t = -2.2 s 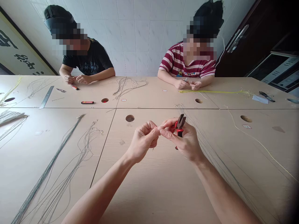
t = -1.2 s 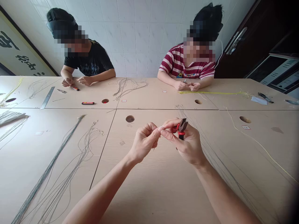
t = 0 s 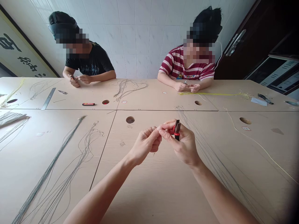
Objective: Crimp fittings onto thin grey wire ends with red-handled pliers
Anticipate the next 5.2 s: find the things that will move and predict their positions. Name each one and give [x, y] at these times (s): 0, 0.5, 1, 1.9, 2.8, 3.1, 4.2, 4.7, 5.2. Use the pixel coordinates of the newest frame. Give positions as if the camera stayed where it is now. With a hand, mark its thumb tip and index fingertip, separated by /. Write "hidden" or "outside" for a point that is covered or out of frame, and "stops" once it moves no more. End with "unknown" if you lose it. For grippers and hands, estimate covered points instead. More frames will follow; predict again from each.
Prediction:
red-handled pliers: [177, 131] [161, 138] [161, 137] [194, 117] [177, 127] [169, 136] [172, 135] stops
thin grey wire: [155, 146] [146, 136] [142, 128] [134, 122] [152, 127] [159, 138] stops
small metal fitting: hidden hidden hidden [185, 120] [168, 128] [167, 130] [161, 137] [162, 135] [162, 131]
left hand: [162, 126]/[156, 140] [139, 113]/[137, 122] [141, 116]/[141, 123] [134, 120]/[129, 115] [150, 124]/[154, 127] [161, 137]/[164, 137] [157, 136]/[158, 140] [159, 136]/[160, 141] [159, 130]/[160, 135]
right hand: [161, 131]/[162, 131] [151, 134]/[149, 137] [149, 138]/[153, 142] [187, 120]/[188, 122] [169, 129]/[171, 132] [163, 137]/[169, 143] [163, 135]/[169, 141] [165, 134]/[173, 141] [165, 133]/[171, 140]

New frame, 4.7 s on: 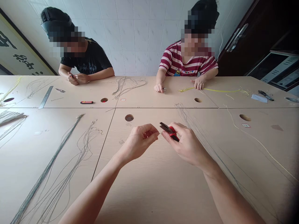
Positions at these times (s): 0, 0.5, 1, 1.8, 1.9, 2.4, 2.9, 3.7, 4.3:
red-handled pliers: [171, 132] [172, 131] [179, 129] [179, 130] [179, 130] [177, 131] stops
thin grey wire: [159, 134] [158, 134] [153, 151] [163, 133] stops
left hand: [158, 134]/[158, 138] [158, 128]/[158, 133] [159, 127]/[158, 136] [162, 130]/[162, 135] [161, 130]/[162, 135] [159, 129]/[161, 132] [161, 130]/[160, 135] [159, 133]/[161, 135] [158, 134]/[162, 135]
right hand: [164, 132]/[172, 138] [164, 130]/[170, 138] [168, 129]/[167, 131] [165, 132]/[166, 135] [166, 132]/[166, 135] [164, 132]/[170, 138] stops

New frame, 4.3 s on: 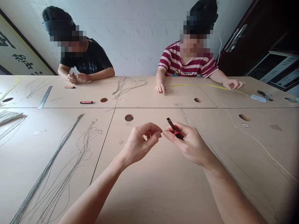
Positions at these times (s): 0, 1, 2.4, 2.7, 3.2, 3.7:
red-handled pliers: [176, 130] [176, 129] [179, 123] [183, 118] [216, 108] [193, 132]
thin grey wire: [162, 133] [158, 127] [166, 126] [170, 121] [199, 108] [158, 164]
small metal fitting: [163, 133] [160, 128] [167, 124] [172, 118] hidden hidden
left hand: [158, 134]/[162, 135] [153, 128]/[155, 131] [155, 138]/[171, 126] [153, 133]/[163, 124] [135, 158]/[140, 147] [151, 146]/[155, 147]
right hand: [163, 132]/[169, 139] [164, 130]/[163, 133] [167, 124]/[168, 129] [172, 118]/[173, 123] [207, 101]/[211, 104] [183, 132]/[184, 135]

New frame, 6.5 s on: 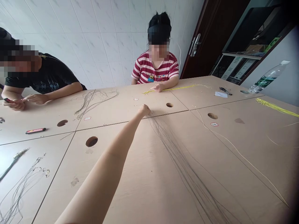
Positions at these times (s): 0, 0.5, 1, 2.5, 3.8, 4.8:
red-handled pliers: hidden hidden [181, 198] [120, 177] [50, 169] [110, 92]
thin grey wire: hidden hidden hidden hidden outside [67, 144]

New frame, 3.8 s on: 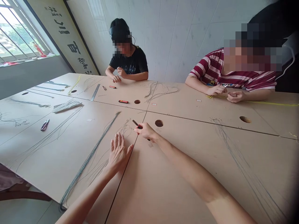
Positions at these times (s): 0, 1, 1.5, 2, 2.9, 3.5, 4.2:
red-handled pliers: [140, 127] [230, 88] [277, 95] outside [213, 123] [217, 126] [216, 127]
thin grey wire: [114, 156] [164, 116] [180, 130] [203, 150] [201, 153] [201, 152] [202, 150]
left hand: [131, 145]/[122, 135] [132, 145]/[122, 135] [132, 146]/[122, 135] [132, 145]/[120, 134] [203, 116]/[201, 116] [205, 120]/[207, 125] [204, 123]/[207, 123]
right hand: [135, 130]/[136, 132] [215, 88]/[214, 92] unknown

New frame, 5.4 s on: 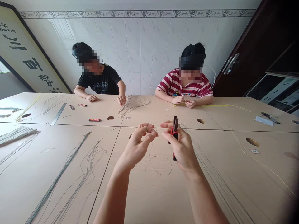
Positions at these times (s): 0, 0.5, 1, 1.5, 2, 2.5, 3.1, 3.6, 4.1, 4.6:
red-handled pliers: [175, 134] [166, 136] [165, 135] [168, 132] [168, 133] [165, 134] [163, 135] [160, 136] [161, 134] [166, 134]
left hand: [155, 132]/[157, 137] [149, 137]/[152, 143] [150, 136]/[155, 140] [153, 131]/[155, 133] [154, 133]/[154, 137] [152, 131]/[151, 134] [153, 131]/[154, 135] [153, 131]/[154, 137] [152, 136]/[158, 141] [148, 133]/[153, 129]
right hand: [163, 131]/[161, 126] [156, 137]/[151, 136] [155, 136]/[154, 137] [158, 132]/[159, 136] [158, 132]/[158, 134] [156, 133]/[156, 136] [155, 135]/[155, 139] [155, 137]/[153, 137] [156, 134]/[157, 139] [159, 133]/[160, 138]

